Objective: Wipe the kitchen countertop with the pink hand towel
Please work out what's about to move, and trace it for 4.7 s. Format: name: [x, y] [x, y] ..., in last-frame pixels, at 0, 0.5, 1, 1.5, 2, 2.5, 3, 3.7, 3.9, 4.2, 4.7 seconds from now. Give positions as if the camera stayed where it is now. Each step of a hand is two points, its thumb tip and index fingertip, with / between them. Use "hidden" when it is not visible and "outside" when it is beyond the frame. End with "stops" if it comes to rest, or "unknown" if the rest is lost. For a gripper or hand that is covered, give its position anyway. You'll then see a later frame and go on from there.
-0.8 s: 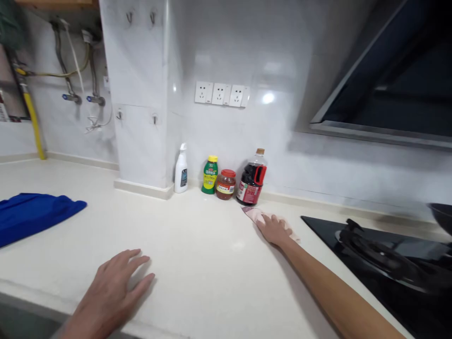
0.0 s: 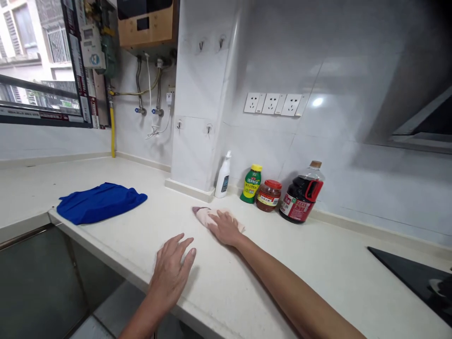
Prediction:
pink hand towel: [217, 221] [284, 264] [261, 261] [235, 257] [211, 211] [195, 210] [163, 222] [155, 284] [182, 307] [242, 334] [224, 225]
left hand: [191, 252]/[194, 242] [193, 253]/[195, 246] [191, 251]/[194, 245] [151, 240]/[152, 236] [140, 228]/[141, 223] [136, 226]/[140, 222] [137, 224]/[139, 218] [158, 239]/[160, 238] [164, 242]/[165, 242] [166, 243]/[165, 243] [164, 238]/[163, 232]
right hand: [210, 226]/[209, 216] [297, 280]/[286, 261] unknown

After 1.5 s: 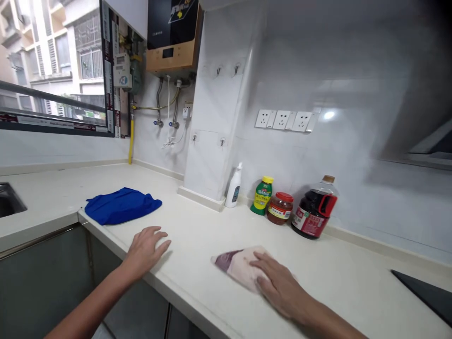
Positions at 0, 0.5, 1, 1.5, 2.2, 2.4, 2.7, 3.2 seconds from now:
pink hand towel: [247, 267] [222, 220] [206, 218] [177, 227] [172, 286] [199, 309] outside [235, 235]
left hand: [168, 244]/[168, 240] [158, 231]/[158, 227] [155, 229]/[157, 226] [155, 228]/[156, 222] [175, 243]/[175, 243] [180, 246]/[179, 246] [181, 248]/[179, 247] [180, 242]/[178, 237]
right hand: [257, 278]/[249, 265] [215, 217]/[217, 215] [198, 216]/[199, 213] [168, 234]/[164, 227] [161, 312]/[151, 302] outside/[178, 329] [273, 334]/[271, 334] [220, 234]/[221, 227]

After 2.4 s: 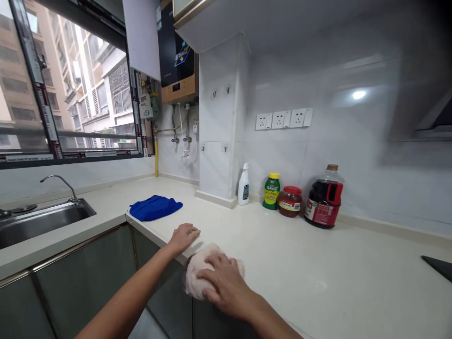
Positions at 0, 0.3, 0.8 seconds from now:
pink hand towel: [210, 270] [252, 291] [244, 225]
right hand: [205, 295]/[196, 281] [263, 285]/[264, 287] [231, 224]/[232, 219]

